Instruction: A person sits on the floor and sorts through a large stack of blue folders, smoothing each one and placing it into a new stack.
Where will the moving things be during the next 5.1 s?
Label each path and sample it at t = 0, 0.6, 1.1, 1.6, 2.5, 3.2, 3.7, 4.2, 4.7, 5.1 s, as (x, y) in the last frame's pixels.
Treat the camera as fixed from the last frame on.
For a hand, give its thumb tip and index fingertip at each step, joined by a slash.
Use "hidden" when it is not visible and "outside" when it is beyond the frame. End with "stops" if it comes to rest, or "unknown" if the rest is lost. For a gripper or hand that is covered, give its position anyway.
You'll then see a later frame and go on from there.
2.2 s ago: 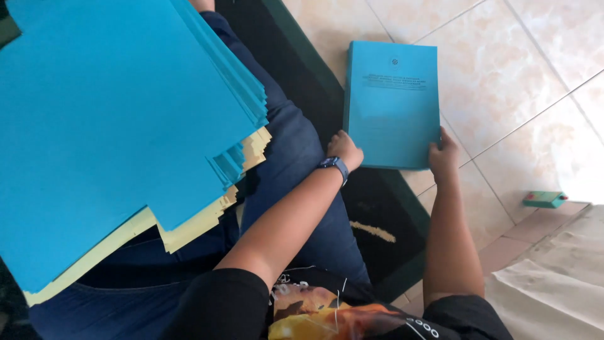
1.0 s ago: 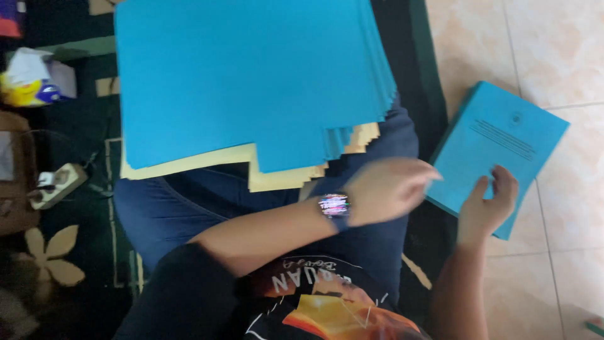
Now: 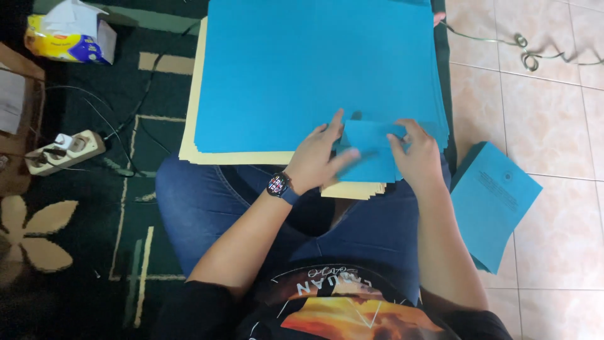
blue paper folder: (316, 71) (319, 82) (318, 82) (324, 77) (293, 70) (290, 70) (290, 60) (385, 135) (341, 88) (352, 94)
left hand: (356, 151)/(340, 113) (346, 148)/(349, 128) (346, 148)/(355, 130) (362, 147)/(380, 128) (348, 163)/(360, 143) (341, 168)/(359, 144) (340, 157)/(366, 139) (280, 148)/(291, 141) (270, 51)/(272, 42) (341, 98)/(330, 56)
right hand: (394, 138)/(398, 125) (370, 164)/(383, 138) (406, 161)/(412, 141) (383, 148)/(375, 144) (366, 157)/(367, 137) (381, 53)/(393, 32) (371, 118)/(377, 99) (457, 142)/(471, 119) (422, 92)/(432, 76) (414, 99)/(422, 77)

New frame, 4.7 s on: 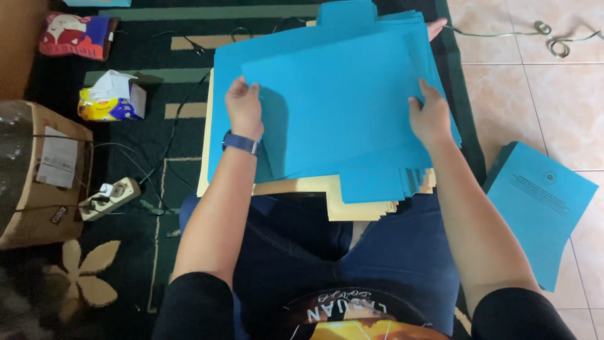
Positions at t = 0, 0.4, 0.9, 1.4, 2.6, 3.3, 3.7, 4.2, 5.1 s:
blue paper folder: (338, 106) (350, 109) (336, 101) (331, 107) (370, 115) outside (558, 206) (524, 208) (529, 201)
left hand: (256, 84)/(255, 76) (329, 118)/(314, 79) (293, 100)/(279, 78) (297, 102)/(278, 79) (309, 186)/(321, 146) (531, 211)/(520, 200) (481, 222)/(475, 209) (481, 230)/(462, 212) (463, 226)/(469, 211)
right hand: (412, 100)/(421, 82) (410, 107)/(417, 83) (368, 70)/(383, 45) (346, 83)/(362, 56) (445, 132)/(435, 107) outside (593, 268)/(600, 255) (554, 258)/(563, 253) (523, 267)/(548, 253)

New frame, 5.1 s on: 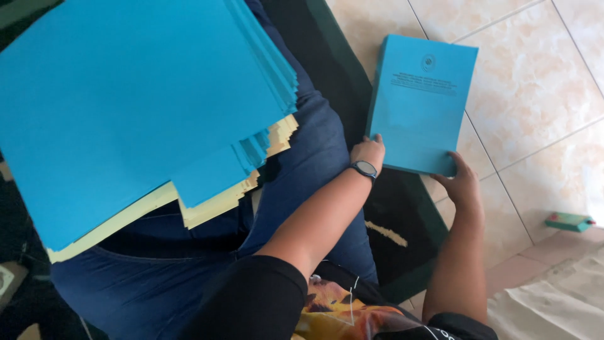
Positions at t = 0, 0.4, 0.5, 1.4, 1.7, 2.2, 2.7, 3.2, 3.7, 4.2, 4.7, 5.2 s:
blue paper folder: (422, 106) (415, 122) stops
blue paper folder: (142, 104) (142, 104) (142, 104) (194, 73) (191, 71) (192, 72) (192, 69) (195, 63) (194, 64) (174, 62) (182, 76) (167, 81)
left hand: (372, 154)/(375, 135) (392, 164)/(394, 141) (366, 183)/(365, 170) (205, 211)/(179, 164) (200, 221)/(163, 164) (154, 202)/(159, 193) (153, 196)/(163, 187) (186, 175)/(184, 157) (181, 177)/(183, 163) (172, 190)/(152, 174) (174, 188)/(160, 163) (180, 192)/(181, 172)
right hand: (429, 175)/(449, 152) (425, 172)/(459, 142) (409, 158)/(431, 131) (222, 201)/(203, 159) (212, 172)/(208, 168) (210, 193)/(200, 173) (198, 194)/(197, 173) (209, 191)/(199, 155) (226, 194)/(232, 145) (198, 172)/(192, 169) (264, 130)/(256, 117) (203, 143)/(223, 112)

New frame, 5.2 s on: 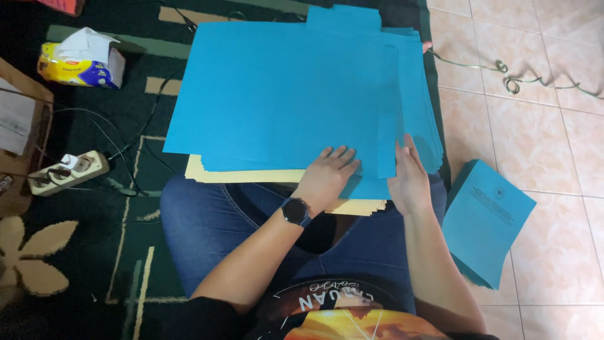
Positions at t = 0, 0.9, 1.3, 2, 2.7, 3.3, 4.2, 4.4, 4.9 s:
blue paper folder: (293, 96) (284, 92) (283, 100) (433, 151) (329, 105) (327, 113) (342, 117) (341, 115) (357, 113)
left hand: (343, 174)/(359, 160) (349, 196)/(364, 163) (344, 196)/(364, 167) (348, 173)/(368, 177) (260, 76)/(241, 57) (302, 95)/(290, 69) (299, 130)/(282, 104) (294, 133)/(277, 108) (340, 116)/(340, 94)
right hand: (404, 148)/(405, 137) (368, 103)/(373, 80) (371, 83)/(379, 62) (450, 153)/(469, 132) (393, 105)/(404, 85) (343, 83)/(351, 59) (289, 99)/(298, 71) (306, 93)/(313, 65) (372, 121)/(392, 97)

